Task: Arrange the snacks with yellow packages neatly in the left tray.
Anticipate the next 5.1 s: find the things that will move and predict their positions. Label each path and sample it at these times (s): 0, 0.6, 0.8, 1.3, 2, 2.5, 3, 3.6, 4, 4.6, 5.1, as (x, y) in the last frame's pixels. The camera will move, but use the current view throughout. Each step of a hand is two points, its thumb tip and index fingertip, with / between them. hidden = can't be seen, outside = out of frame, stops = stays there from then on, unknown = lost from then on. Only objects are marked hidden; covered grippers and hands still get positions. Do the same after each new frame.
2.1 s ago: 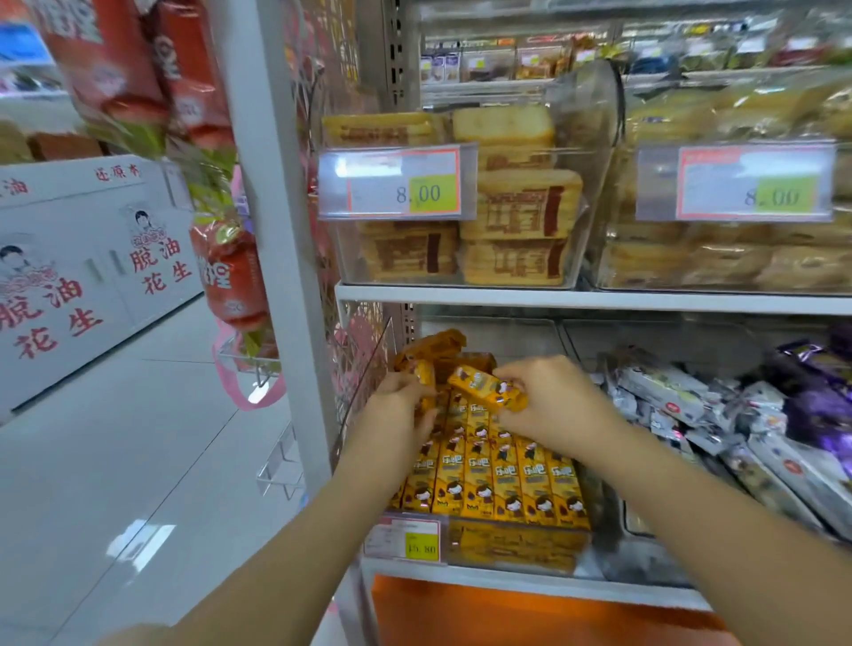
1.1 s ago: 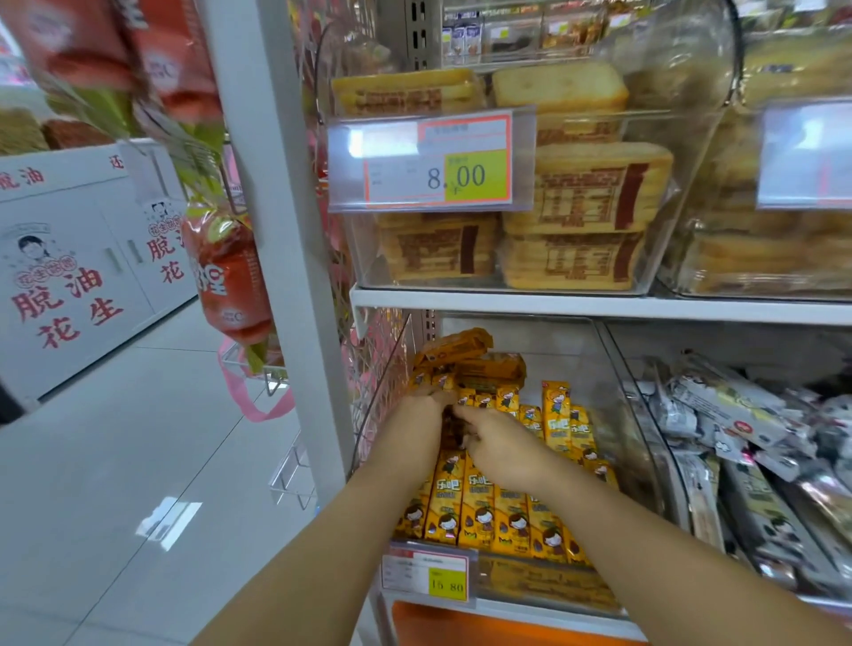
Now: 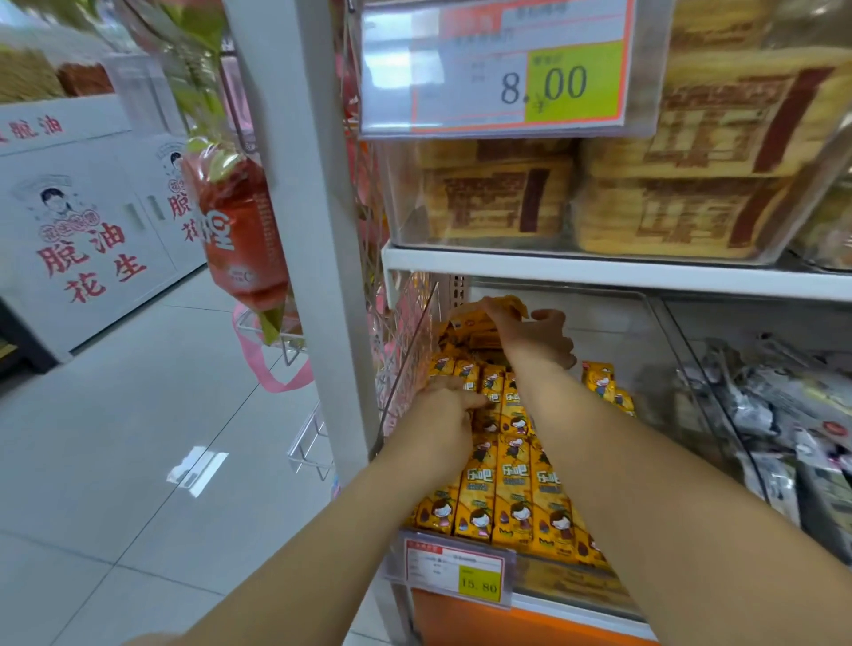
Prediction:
yellow snack packet: (482, 317) (523, 325) (562, 409) (623, 475) (622, 466) (622, 466) (622, 466) (619, 471) (580, 417) (553, 443) (567, 382)
yellow snack packet: (482, 341) (520, 350) (543, 387) (623, 515) (624, 506) (624, 506) (624, 506) (619, 510) (640, 486) (634, 448) (651, 376)
left hand: (459, 404)/(483, 382) (458, 403)/(483, 372) (458, 391)/(482, 361) (548, 440)/(569, 431) (600, 413)/(601, 367) (578, 439)/(590, 381) (623, 436)/(623, 392) (583, 476)/(604, 445) (569, 407)/(579, 394) (568, 394)/(561, 370) (552, 340)/(531, 326)
right hand: (491, 296)/(532, 315) (522, 317)/(547, 304) (556, 412)/(583, 386) (655, 492)/(669, 454) (668, 405)/(661, 399) (662, 405)/(655, 398) (663, 407)/(656, 400) (679, 528)/(666, 486) (667, 510)/(680, 478) (666, 442)/(639, 422) (641, 377)/(636, 348)

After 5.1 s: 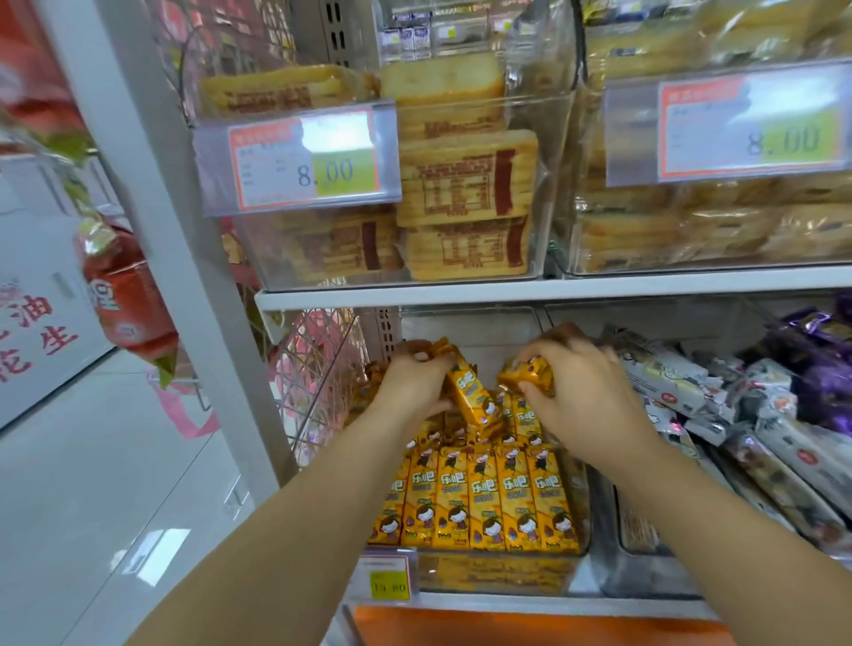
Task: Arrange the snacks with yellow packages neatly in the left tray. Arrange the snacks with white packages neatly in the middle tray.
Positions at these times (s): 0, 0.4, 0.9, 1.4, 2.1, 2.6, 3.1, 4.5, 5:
yellow snack packet: (470, 390) (504, 404) (531, 409) (529, 409) (526, 408) (503, 411) (505, 408) (464, 409) hidden
yellow snack packet: (527, 374) (533, 403) hidden hidden hidden (538, 407) (538, 407) hidden hidden
yellow snack packet: (439, 371) (439, 371) (439, 371) (439, 371) (439, 371) (439, 371) (439, 371) (423, 368) (467, 419)
left hand: (453, 355)/(438, 346) (495, 387)/(493, 366) (540, 430)/(537, 377) (538, 435)/(536, 384) (528, 434)/(531, 369) (524, 397)/(515, 355) (506, 400)/(501, 368) (381, 402)/(394, 366) (389, 405)/(408, 378)
right hand: (515, 376)/(510, 352) (520, 407)/(509, 402) (552, 390)/(536, 378) (553, 393)/(535, 375) (551, 391)/(532, 375) (552, 393)/(533, 374) (552, 392)/(533, 375) (444, 377)/(443, 351) (460, 441)/(441, 408)

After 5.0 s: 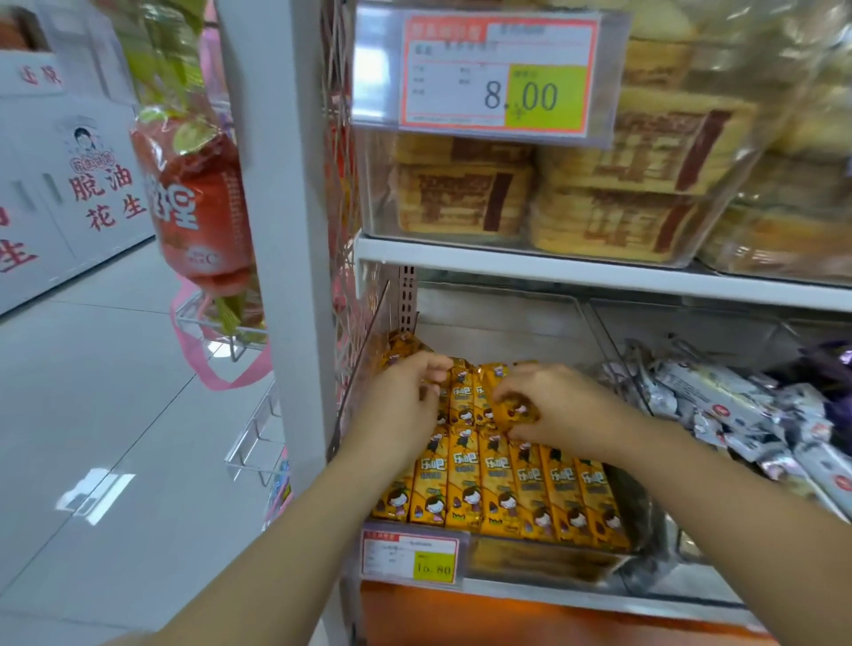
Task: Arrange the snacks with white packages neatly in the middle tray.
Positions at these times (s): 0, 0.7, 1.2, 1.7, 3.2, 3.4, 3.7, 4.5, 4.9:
yellow snack packet: (513, 406) (520, 359) (479, 355) (447, 351) hidden hidden hidden hidden hidden
yellow snack packet: (403, 346) (403, 346) (403, 346) (403, 346) (402, 338) (401, 339) (412, 329) (474, 347) (485, 349)
left hand: (432, 381)/(455, 356) (480, 383)/(487, 352) (415, 376)/(430, 338) (421, 378)/(432, 338) (421, 382)/(437, 341) (419, 383)/(434, 342) (424, 384)/(428, 340) (461, 402)/(458, 384) (429, 394)/(441, 352)
right hand: (502, 428)/(482, 391) (511, 363)/(496, 339) (468, 361)/(467, 368) (467, 345)/(453, 346) (409, 342)/(415, 325) (401, 344)/(409, 331) (413, 332)/(420, 321) (506, 369)/(471, 352) (490, 329)/(505, 316)

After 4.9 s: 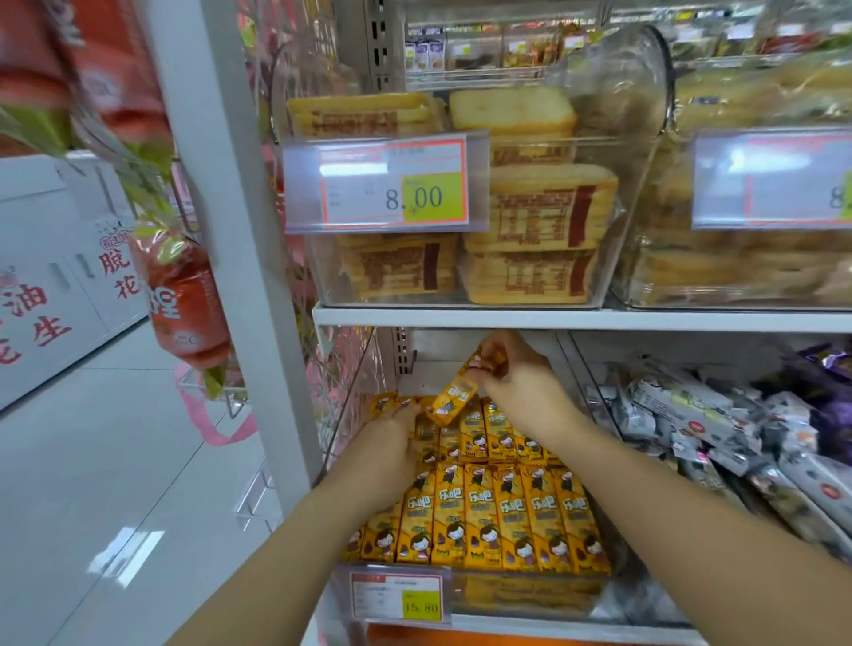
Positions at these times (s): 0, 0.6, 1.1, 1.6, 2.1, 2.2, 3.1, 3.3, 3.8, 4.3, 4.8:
yellow snack packet: (466, 385) (440, 403) (443, 415) (452, 427) hidden hidden hidden hidden hidden hidden hidden
left hand: (415, 433)/(426, 392) (415, 431)/(435, 404) (441, 413)/(446, 403) (458, 424)/(456, 399) (528, 427)/(520, 385) (524, 435)/(518, 390) (457, 435)/(443, 395) (463, 435)/(439, 392) (461, 428)/(440, 387) (408, 450)/(409, 457) (429, 427)/(433, 390)
right hand: (465, 367)/(478, 354) (437, 378)/(436, 349) (462, 397)/(454, 401) (560, 396)/(537, 389) (569, 397)/(543, 395) (568, 398)/(543, 397) (474, 452)/(467, 409) (475, 450)/(468, 407) (458, 460)/(465, 416) (454, 450)/(445, 412) (457, 441)/(451, 407)

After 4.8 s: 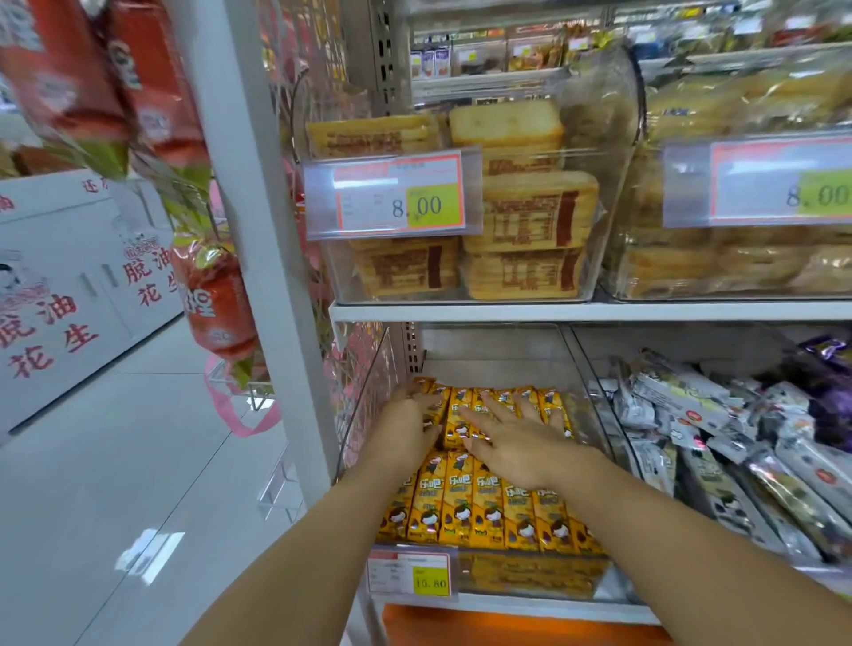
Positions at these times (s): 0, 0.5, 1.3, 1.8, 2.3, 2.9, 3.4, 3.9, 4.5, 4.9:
left hand: (438, 419)/(441, 385) (442, 441)/(445, 411) (483, 458)/(487, 417) (505, 495)/(500, 434) (524, 440)/(489, 406) (506, 418)/(495, 392) (511, 420)/(499, 393) (508, 406)/(489, 369) (490, 501)/(481, 432) (492, 536)/(483, 444)
right hand: (464, 432)/(459, 400) (467, 448)/(462, 410) (498, 464)/(498, 413) (505, 535)/(501, 470) (551, 397)/(530, 380) (544, 408)/(523, 400) (544, 422)/(522, 395) (529, 420)/(519, 401) (511, 562)/(481, 453) (518, 576)/(489, 499)

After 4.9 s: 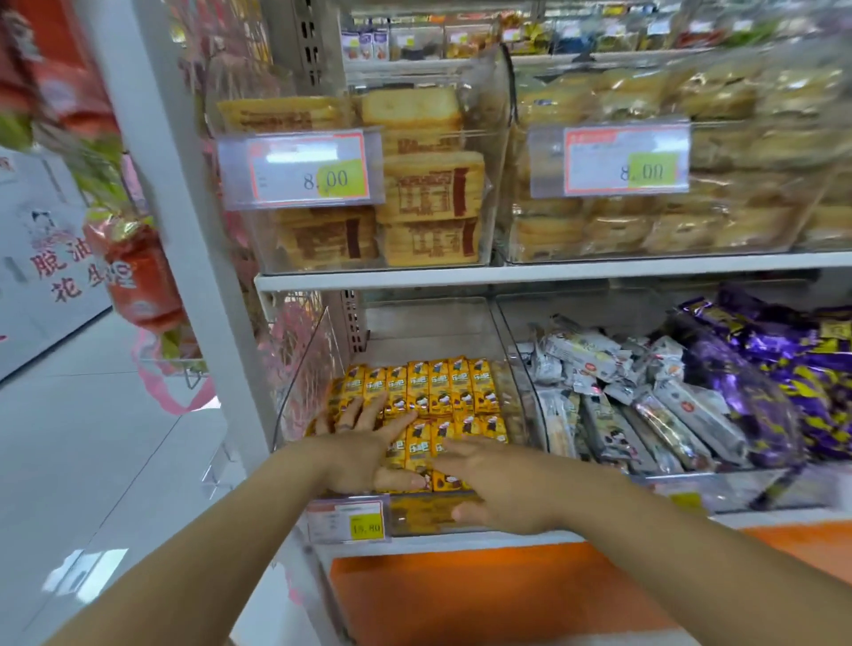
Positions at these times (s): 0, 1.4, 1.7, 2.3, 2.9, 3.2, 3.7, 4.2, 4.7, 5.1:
white snack packet: hidden (623, 419) (616, 424) (602, 433) (587, 383) (579, 359) (596, 345) hidden hidden hidden
white snack packet: hidden (552, 351) (552, 351) (552, 351) (552, 351) (552, 351) (552, 351) (541, 365) (538, 367) hidden
left hand: (424, 482)/(418, 406) (579, 421)/(550, 372) (576, 420)/(550, 371) (565, 417)/(531, 372) (556, 407)/(557, 392) (555, 399)/(553, 390) (538, 375)/(547, 374) (527, 368)/(540, 366) stops
right hand: (443, 509)/(420, 450) (634, 371)/(602, 342) (603, 435)/(558, 409) (617, 407)/(570, 402) (575, 435)/(533, 422) (592, 364)/(572, 334) (584, 352)/(571, 316) (543, 355)/(547, 342) (538, 360)/(525, 350) (558, 406)/(527, 390)

